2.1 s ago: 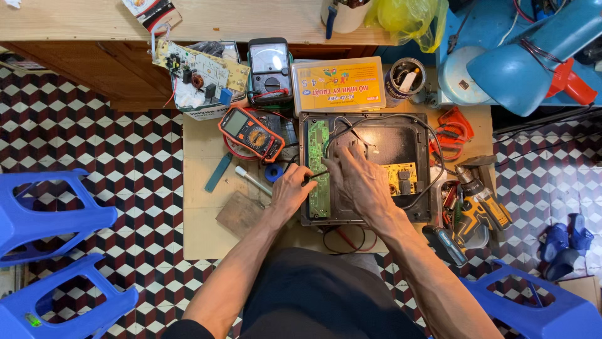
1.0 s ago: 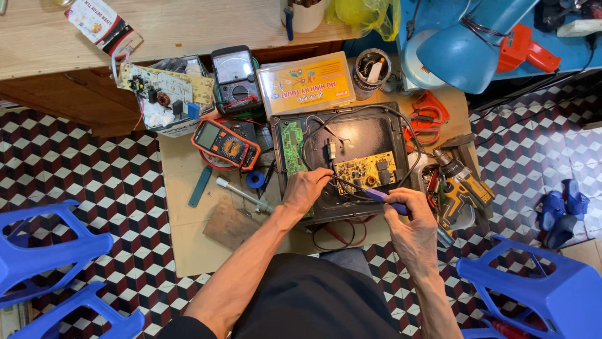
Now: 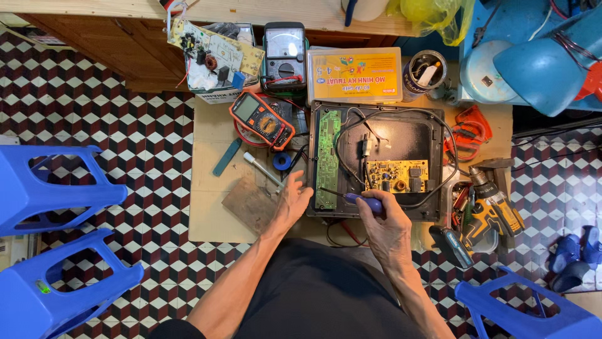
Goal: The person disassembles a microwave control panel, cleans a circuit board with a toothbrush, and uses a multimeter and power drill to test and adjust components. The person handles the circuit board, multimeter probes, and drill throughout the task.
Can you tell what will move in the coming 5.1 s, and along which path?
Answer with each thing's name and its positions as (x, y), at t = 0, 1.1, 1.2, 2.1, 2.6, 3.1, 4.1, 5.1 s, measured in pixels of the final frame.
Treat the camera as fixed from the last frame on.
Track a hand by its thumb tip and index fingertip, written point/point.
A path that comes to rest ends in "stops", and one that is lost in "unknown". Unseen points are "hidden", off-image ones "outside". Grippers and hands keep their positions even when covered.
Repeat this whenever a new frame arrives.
purple-handled screwdriver: (354, 199) (326, 191) (321, 191) hidden hidden hidden (319, 192) (401, 223)
left hand: (310, 190)/(298, 172) (313, 191)/(304, 177) (313, 189)/(304, 175) (318, 191)/(304, 172) (305, 201)/(307, 170) (315, 194)/(316, 187) stops
right hand: (359, 204)/(366, 194) (324, 194)/(338, 189) (325, 198)/(336, 191) (318, 206)/(310, 197) (328, 215)/(308, 202) (317, 198)/(328, 190) (327, 203)/(324, 184) (410, 243)/(413, 235)

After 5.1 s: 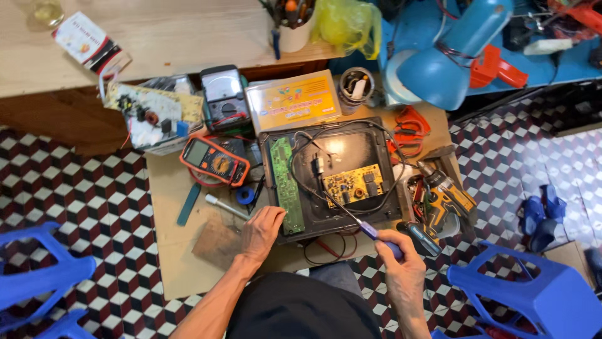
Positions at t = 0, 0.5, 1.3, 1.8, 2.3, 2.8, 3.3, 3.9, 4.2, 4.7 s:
purple-handled screwdriver: (368, 229) (380, 271) (387, 239) (402, 240) (402, 240) (402, 240) (402, 240) (402, 240) (404, 244) (404, 250)
left hand: (284, 215)/(281, 212) (336, 159)/(336, 157) (287, 213)/(279, 204) (286, 206)/(275, 197) (281, 203)/(279, 198) (283, 208)/(283, 200) (289, 231)/(289, 228) (296, 232)/(292, 230) (295, 234)/(293, 229) (292, 241)/(291, 234)
right hand: (379, 246)/(380, 238) (394, 295)/(383, 281) (378, 254)/(383, 249) (309, 211)/(312, 199) (299, 213)/(305, 197) (306, 212)/(306, 198) (379, 260)/(377, 256) (368, 239)/(367, 242) (396, 244)/(405, 248) (389, 260)/(399, 265)

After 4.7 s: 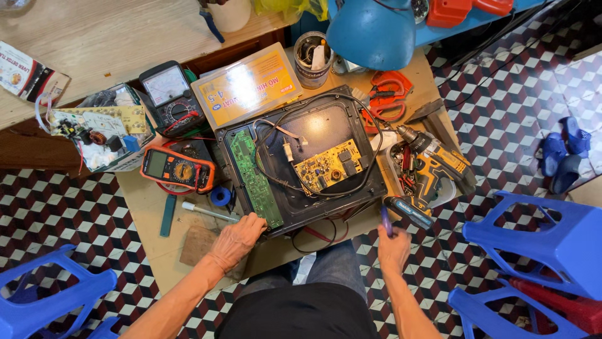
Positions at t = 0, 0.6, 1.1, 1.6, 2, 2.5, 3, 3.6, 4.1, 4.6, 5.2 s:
purple-handled screwdriver: (386, 218) (282, 254) (241, 248) (209, 268) (203, 258) hidden hidden hidden hidden (220, 252) hidden
left hand: (263, 231)/(261, 225) (256, 229)/(241, 218) (262, 223)/(252, 218) (261, 223)/(253, 218) (259, 226)/(257, 219) (256, 228)/(251, 214) (257, 226)/(257, 212) (260, 226)/(257, 217) (259, 227)/(255, 220) (255, 229)/(247, 226) (252, 231)/(247, 227)
right hand: (380, 226)/(392, 228) (319, 246)/(325, 228) (282, 237)/(286, 220) (256, 253)/(255, 236) (252, 252)/(250, 238) (252, 251)/(255, 238) (248, 249)/(257, 239) (258, 248)/(244, 247) (228, 270)/(212, 265) (246, 243)/(245, 223) (248, 259)/(222, 244)

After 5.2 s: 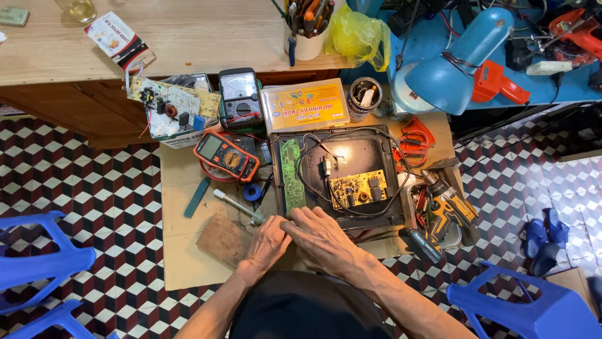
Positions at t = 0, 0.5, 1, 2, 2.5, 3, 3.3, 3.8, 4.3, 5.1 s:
purple-handled screwdriver: hidden hidden (399, 279) (393, 242) (393, 242) (393, 242) (393, 242) hidden hidden hidden
long green and brown circuit board: (293, 179) (293, 179) (293, 179) (293, 179) (296, 181) (288, 181) (358, 190) (374, 188) (374, 176) (335, 147)
left hand: (289, 234)/(287, 229) (290, 235)/(288, 227) (301, 222)/(296, 219) (258, 217)/(257, 208) (251, 246)/(243, 234) (260, 234)/(259, 222) (276, 222)/(276, 215) (303, 198)/(302, 193) (373, 170)/(372, 161) (327, 161)/(331, 151)
right hand: (300, 248)/(284, 227) (300, 238)/(303, 230) (414, 297)/(407, 288) (358, 249)/(359, 247) (288, 217)/(308, 191) (289, 230)/(303, 197) (369, 219)/(355, 202) (395, 213)/(371, 198) (395, 199)/(375, 190) (364, 162)/(352, 164)

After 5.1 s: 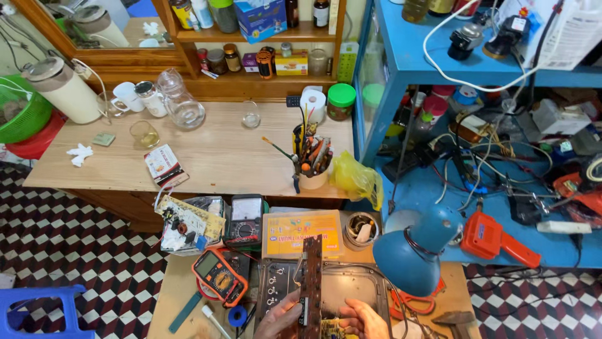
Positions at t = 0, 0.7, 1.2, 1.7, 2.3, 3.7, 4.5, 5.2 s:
long green and brown circuit board: (311, 287) (324, 283) (313, 276) (306, 285) (302, 296) (317, 313) stops
white toothbrush: hidden hidden hidden (277, 144) outside (349, 307) (362, 282) (369, 288)
left hand: (297, 304)/(309, 290) (305, 286)/(310, 279) (297, 279)/(306, 282) (291, 276)/(295, 284) (300, 312)/(299, 288) (319, 306)/(328, 294) stops
right hand: (358, 299)/(348, 298) (288, 146)/(287, 135) (304, 163)/(304, 158) (288, 152)/(288, 147) outside/(364, 334) (355, 319)/(356, 315) (365, 296)/(368, 298) (369, 304)/(372, 304)

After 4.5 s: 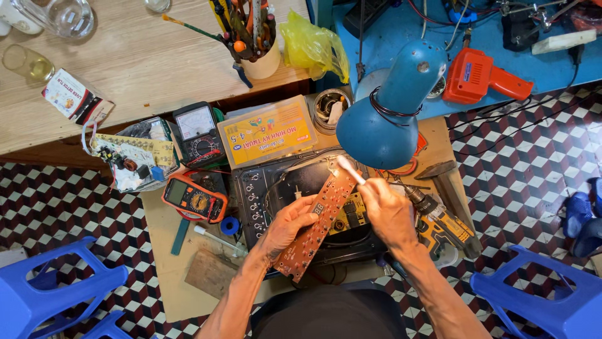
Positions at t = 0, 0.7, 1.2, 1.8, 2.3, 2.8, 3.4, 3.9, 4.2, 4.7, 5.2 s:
long green and brown circuit board: (317, 222) (316, 220) (316, 208) (317, 188) (320, 212) (314, 213) (318, 205) stops
white toothbrush: (357, 177) (365, 180) (358, 188) (376, 187) (383, 181) (341, 200) (372, 176) (374, 175) (374, 175) (342, 220) (371, 179)
left hand: (316, 215)/(324, 198) (313, 216)/(323, 197) (314, 211)/(318, 189) (307, 209)/(309, 189) (311, 213)/(318, 192) (310, 207)/(318, 189) stops
right hand: (363, 191)/(366, 191) (368, 197)/(371, 195) (366, 204)/(368, 199) (381, 200)/(383, 195) (377, 181)/(376, 178) (351, 200)/(353, 197) (379, 186)/(384, 183) (381, 187)/(383, 184) (380, 188)/(382, 185) (352, 221)/(356, 218) (376, 199)/(380, 198)

